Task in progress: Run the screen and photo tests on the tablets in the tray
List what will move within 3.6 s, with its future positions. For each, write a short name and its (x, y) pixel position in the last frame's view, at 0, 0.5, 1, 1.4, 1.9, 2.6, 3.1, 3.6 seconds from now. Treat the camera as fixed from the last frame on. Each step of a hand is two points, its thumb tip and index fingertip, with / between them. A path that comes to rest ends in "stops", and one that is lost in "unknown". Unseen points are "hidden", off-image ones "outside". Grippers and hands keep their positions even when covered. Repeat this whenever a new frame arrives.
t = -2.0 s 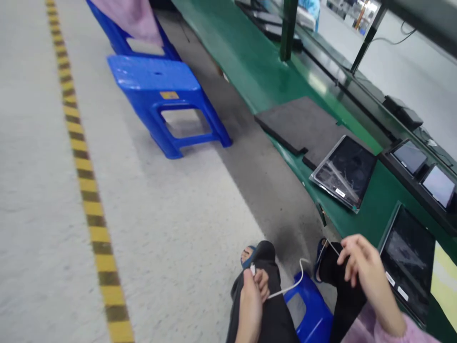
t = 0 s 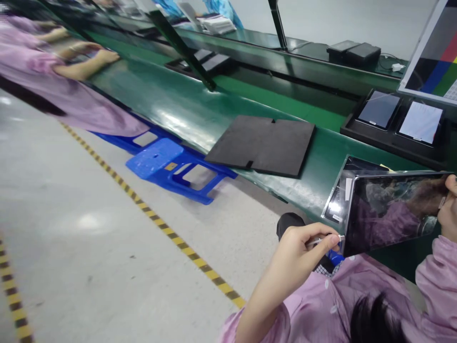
white charging cable: (325, 241) (337, 240) (335, 240) (320, 234) (292, 220) (269, 182) stops
black tablet with one label: (394, 212) (391, 213) (386, 212) (380, 206) (332, 175) (276, 143) stops
black tablet with two labels: (343, 193) (343, 193) (343, 193) (343, 193) (343, 193) (357, 198) (348, 204) (314, 211)
left hand: (339, 237)/(340, 248) (337, 236)/(340, 246) (333, 236)/(338, 244) (326, 226)/(328, 217) (292, 194)/(291, 186) (266, 177)/(258, 172) unknown
right hand: (442, 178)/(448, 181) (432, 176)/(438, 180) (427, 176)/(431, 178) (421, 173)/(425, 175) (356, 133)/(358, 131) (378, 167)/(383, 162) (363, 172)/(366, 172) (372, 185)/(376, 174)

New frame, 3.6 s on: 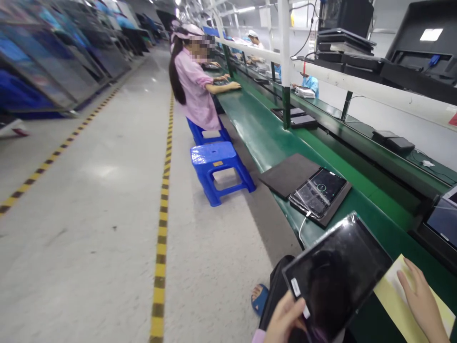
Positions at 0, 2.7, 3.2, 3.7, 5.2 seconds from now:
black tablet with two labels: (337, 276) hidden hidden (298, 176) (298, 176)
yellow paper sheet: (403, 303) outside outside outside hidden
black foam tray: (436, 240) outside outside outside (425, 337)
film-covered tablet: (444, 221) (444, 221) outside (437, 299) (397, 260)
right hand: (399, 272)/(402, 259) outside outside/(453, 280) outside outside

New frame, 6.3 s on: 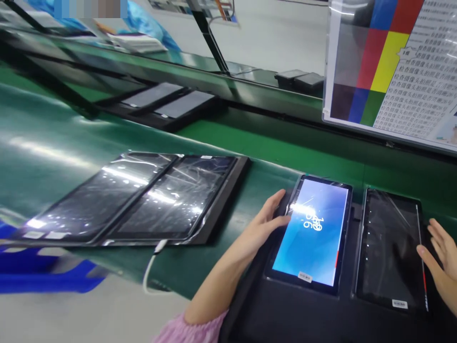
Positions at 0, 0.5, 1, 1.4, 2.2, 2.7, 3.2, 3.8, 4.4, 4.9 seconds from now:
left hand: (289, 217)/(287, 191) (292, 218)/(292, 201) (295, 215)/(292, 198) (310, 223)/(293, 192) (287, 219)/(289, 198) (291, 214)/(288, 198) (292, 245)/(291, 202) (290, 207)/(287, 187) (302, 175)/(310, 176) (295, 178)/(302, 165)
right hand: (421, 249)/(434, 225) (420, 242)/(431, 222) (416, 241)/(427, 220) (415, 241)/(425, 220) (380, 254)/(371, 235) (391, 255)/(378, 236) (399, 249)/(388, 231) (401, 244)/(391, 227) (375, 249)/(368, 230) (348, 226)/(355, 204)

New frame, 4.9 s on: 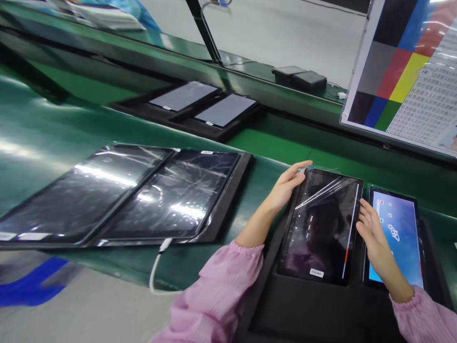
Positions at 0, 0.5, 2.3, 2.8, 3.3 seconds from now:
film-covered tablet: (321, 225) (325, 224) (336, 190) (346, 199) (360, 212)
left hand: (308, 175)/(312, 164) (307, 186)/(310, 159) unknown
right hand: (358, 220)/(361, 201) (358, 220)/(351, 208) (345, 211)/(339, 206) unknown

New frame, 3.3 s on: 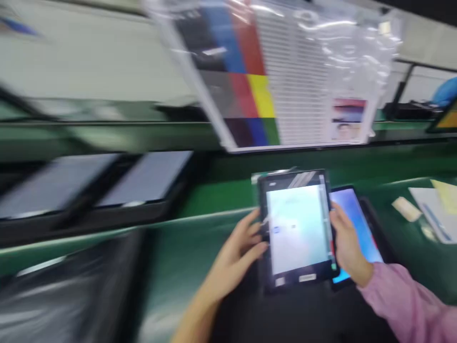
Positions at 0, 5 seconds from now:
film-covered tablet: (297, 229) (346, 162)
film-covered tablet: (54, 186) (144, 176)
film-covered tablet: (146, 178) (225, 171)
right hand: (328, 208)/(322, 202) (370, 208)/(368, 200)

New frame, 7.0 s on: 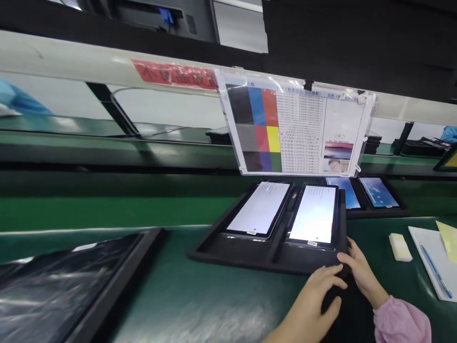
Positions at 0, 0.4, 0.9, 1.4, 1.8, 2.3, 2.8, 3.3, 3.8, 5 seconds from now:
black foam tray: (278, 233) (301, 305) (306, 329) stops
film-covered tablet: (258, 209) (256, 269) (255, 296) stops
film-covered tablet: (314, 214) (339, 257) (340, 273) stops
left hand: (331, 303)/(344, 293) (191, 301)/(195, 294) (228, 269)/(217, 253) (222, 294)/(225, 250) (229, 292)/(225, 251) (232, 311)/(227, 251) outside/(225, 261) (227, 329)/(219, 259) (226, 304)/(216, 258) (224, 287)/(212, 257)
right hand: (337, 253)/(339, 235) (385, 303)/(376, 279) (335, 280)/(326, 275) (330, 283)/(319, 272) (333, 280)/(322, 266) (327, 304)/(320, 257) (332, 280)/(332, 238) (326, 301)/(323, 252) (329, 300)/(326, 245) (329, 283)/(331, 232)

